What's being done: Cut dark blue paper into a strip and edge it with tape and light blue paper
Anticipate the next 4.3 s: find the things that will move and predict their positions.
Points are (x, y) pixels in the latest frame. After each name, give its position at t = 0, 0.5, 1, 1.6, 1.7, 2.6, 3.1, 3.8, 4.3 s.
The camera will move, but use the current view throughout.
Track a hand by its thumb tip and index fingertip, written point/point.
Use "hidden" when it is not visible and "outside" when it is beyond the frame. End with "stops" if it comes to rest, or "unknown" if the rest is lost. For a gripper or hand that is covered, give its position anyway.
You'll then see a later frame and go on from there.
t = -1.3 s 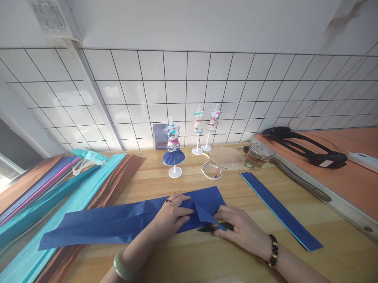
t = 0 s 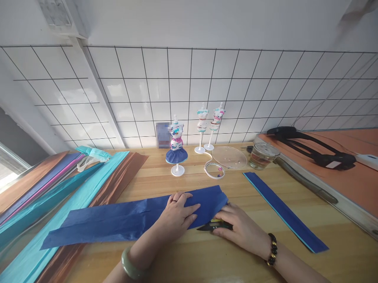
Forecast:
black and yellow thread snips: (215, 226) (214, 226) (214, 226) (211, 227) (211, 227) (206, 227) (207, 227) (204, 230) (204, 230)
right hand: (214, 231)/(208, 221) (213, 231)/(206, 220) (213, 231)/(207, 223) (209, 232)/(204, 223) (209, 232)/(205, 225) (204, 232)/(203, 225) (205, 232)/(201, 225) (203, 234)/(200, 227) (202, 234)/(200, 228)

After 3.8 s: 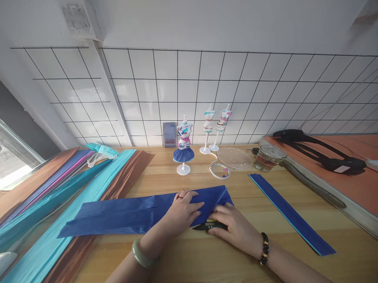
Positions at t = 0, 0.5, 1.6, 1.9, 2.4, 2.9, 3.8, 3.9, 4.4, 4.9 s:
black and yellow thread snips: (210, 226) (210, 227) (211, 226) (211, 228) (207, 228) (204, 228) (201, 229) (200, 229) (201, 228) (197, 230)
left hand: (199, 212)/(207, 205) (199, 212)/(207, 206) (200, 217)/(206, 205) (191, 221)/(199, 208) stops
right hand: (209, 231)/(206, 224) (208, 230)/(206, 225) (209, 231)/(208, 228) (210, 232)/(208, 226) (205, 233)/(204, 226) (201, 232)/(199, 226) (199, 233)/(198, 226) (198, 233)/(197, 226) (198, 232)/(198, 227) (195, 235)/(194, 227)

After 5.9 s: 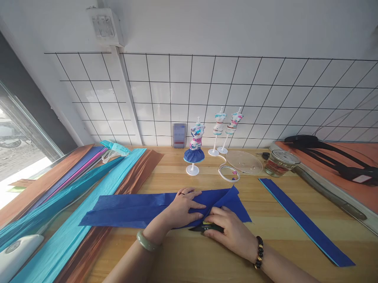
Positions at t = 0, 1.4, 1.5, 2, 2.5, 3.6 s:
wide dark blue paper sheet: (161, 208) (161, 208) (161, 208) (168, 212) (219, 208) (229, 220)
black and yellow thread snips: (207, 228) (207, 230) (216, 233) (265, 225) (293, 241) (270, 220)
left hand: (202, 218)/(208, 209) (202, 217)/(208, 209) (202, 217)/(207, 207) (202, 206)/(198, 200) (248, 204)/(241, 200) (159, 208)/(156, 206)
right hand: (205, 232)/(204, 226) (205, 236)/(204, 229) (217, 239)/(214, 232) (266, 231)/(258, 224) (297, 250)/(288, 234) (266, 226)/(259, 216)

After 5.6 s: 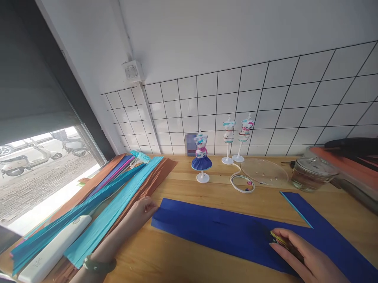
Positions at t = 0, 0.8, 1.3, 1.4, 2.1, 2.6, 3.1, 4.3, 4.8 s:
wide dark blue paper sheet: (235, 234) (228, 232) (228, 231) (229, 231) (230, 232) (230, 231) (232, 231) (229, 227) (231, 228)
black and yellow thread snips: hidden (269, 233) (269, 230) (269, 230) (268, 232) (267, 231) (265, 231) (287, 279) (287, 273)
left hand: (159, 206)/(156, 212) (161, 208)/(157, 213) (162, 207)/(159, 213) (162, 207)/(159, 213) (161, 209)/(159, 214) (171, 210)/(172, 201) (224, 281)/(232, 240) (240, 236)/(234, 229) (240, 230)/(235, 232)

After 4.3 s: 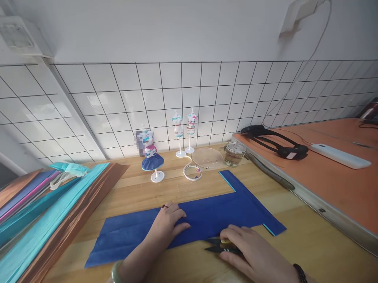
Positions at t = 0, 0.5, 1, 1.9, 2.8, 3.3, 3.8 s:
black and yellow thread snips: (223, 246) (223, 241) (225, 242) (209, 240) (209, 240) (210, 240) (205, 241)
left hand: (191, 225)/(187, 220) (190, 220)/(186, 223) (189, 220)/(186, 223) (193, 237)/(186, 219) stops
right hand: (222, 251)/(222, 247) (220, 245)/(222, 242) (224, 246)/(227, 244) (206, 245)/(209, 239) (206, 242)/(211, 240) (207, 242)/(213, 242) (203, 244)/(208, 243)

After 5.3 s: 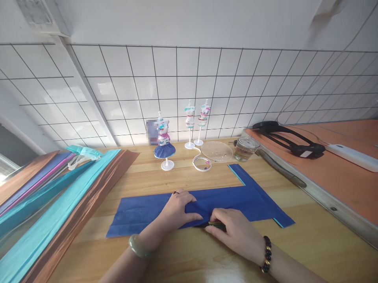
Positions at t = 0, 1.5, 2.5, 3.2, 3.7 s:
black and yellow thread snips: (211, 225) (205, 227) (200, 229) (196, 230) (196, 229)
right hand: (208, 226)/(213, 227) (203, 228)/(208, 229) (198, 231)/(203, 231) (193, 233)/(199, 231) (194, 232)/(199, 231)

